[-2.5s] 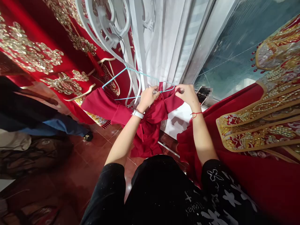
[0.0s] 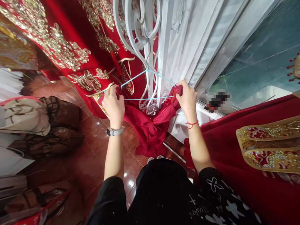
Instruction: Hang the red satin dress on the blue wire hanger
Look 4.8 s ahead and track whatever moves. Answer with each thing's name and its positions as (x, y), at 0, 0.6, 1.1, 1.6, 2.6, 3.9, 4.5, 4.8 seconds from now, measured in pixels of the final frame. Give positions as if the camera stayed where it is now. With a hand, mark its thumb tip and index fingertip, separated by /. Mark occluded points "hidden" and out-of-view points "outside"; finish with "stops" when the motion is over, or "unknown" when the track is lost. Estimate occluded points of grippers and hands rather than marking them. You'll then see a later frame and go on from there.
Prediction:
red satin dress: (149, 127) (151, 128) (155, 131) (152, 141) (152, 141) (152, 139) (153, 139) (154, 136)
left hand: (119, 97)/(118, 86) (113, 92)/(113, 86) (108, 109)/(108, 104) (116, 123)/(118, 118) (121, 136)/(123, 137) (124, 132)/(121, 130) (121, 130)/(121, 128) (114, 120)/(96, 116)
right hand: (179, 94)/(176, 85) (180, 84)/(177, 79) (185, 107)/(183, 108) (182, 113)/(182, 118) (172, 103)/(169, 100) (168, 105)/(170, 102) (167, 102)/(167, 100) (178, 96)/(174, 91)

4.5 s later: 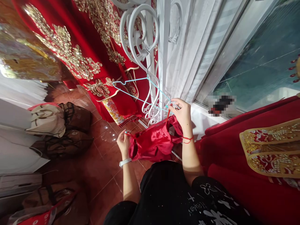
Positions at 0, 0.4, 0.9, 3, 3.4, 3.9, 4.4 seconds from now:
red satin dress: (155, 141) (155, 138) (153, 132) (156, 130) (158, 131) (160, 129) (160, 128)
blue wire hanger: (146, 92) (148, 93) (150, 93) (152, 92) stops
left hand: (126, 132)/(126, 130) (119, 122)/(104, 119) (124, 99)/(102, 83) (130, 102)/(129, 97) (129, 100)/(128, 100) (130, 100)/(130, 101) (131, 101)/(130, 102)
right hand: (168, 105)/(168, 103) (179, 100)/(175, 95) (182, 94)/(177, 91) (179, 125)/(179, 124) (197, 113)/(196, 116) (197, 95)/(198, 93) (186, 94)/(183, 88)

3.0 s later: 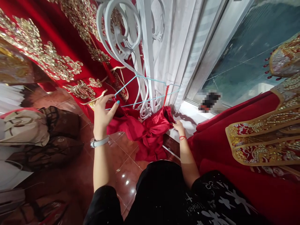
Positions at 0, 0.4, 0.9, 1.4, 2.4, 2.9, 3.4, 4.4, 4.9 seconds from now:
red satin dress: (148, 130) (150, 131) (151, 129) (152, 129) (144, 127) (149, 126) (151, 126) (153, 133) (149, 131)
left hand: (117, 103)/(116, 98) (117, 101)/(116, 101) (118, 101)/(118, 102) (119, 103)/(119, 103) (118, 102)/(115, 99) (124, 100)/(119, 90) (167, 101)/(165, 98) (166, 112)/(163, 104) (162, 108)/(164, 106)
right hand: (172, 123)/(172, 122) (188, 111)/(186, 113) (186, 94)/(187, 91) (175, 93)/(172, 87) (119, 107)/(120, 107) (177, 101)/(169, 98) (185, 103)/(180, 104) unknown

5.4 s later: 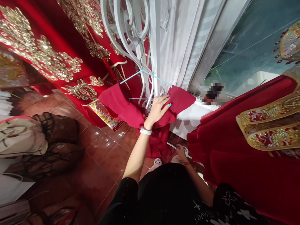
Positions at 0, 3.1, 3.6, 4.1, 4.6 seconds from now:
red satin dress: (155, 128) (153, 141) (152, 138) (152, 144) (152, 141)
left hand: (170, 103)/(172, 99) (122, 127)/(123, 123) (118, 126)/(121, 122) (115, 130)/(118, 125) (118, 131)/(121, 131)

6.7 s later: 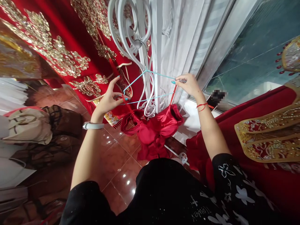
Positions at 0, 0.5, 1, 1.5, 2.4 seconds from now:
left hand: (125, 96)/(120, 80) (129, 131)/(127, 133) (116, 124)/(114, 122) (111, 103)/(105, 97) (123, 100)/(120, 97)
right hand: (173, 82)/(173, 83) (133, 104)/(127, 99) (127, 105)/(124, 106) (128, 108)/(125, 109) (185, 113)/(184, 115)

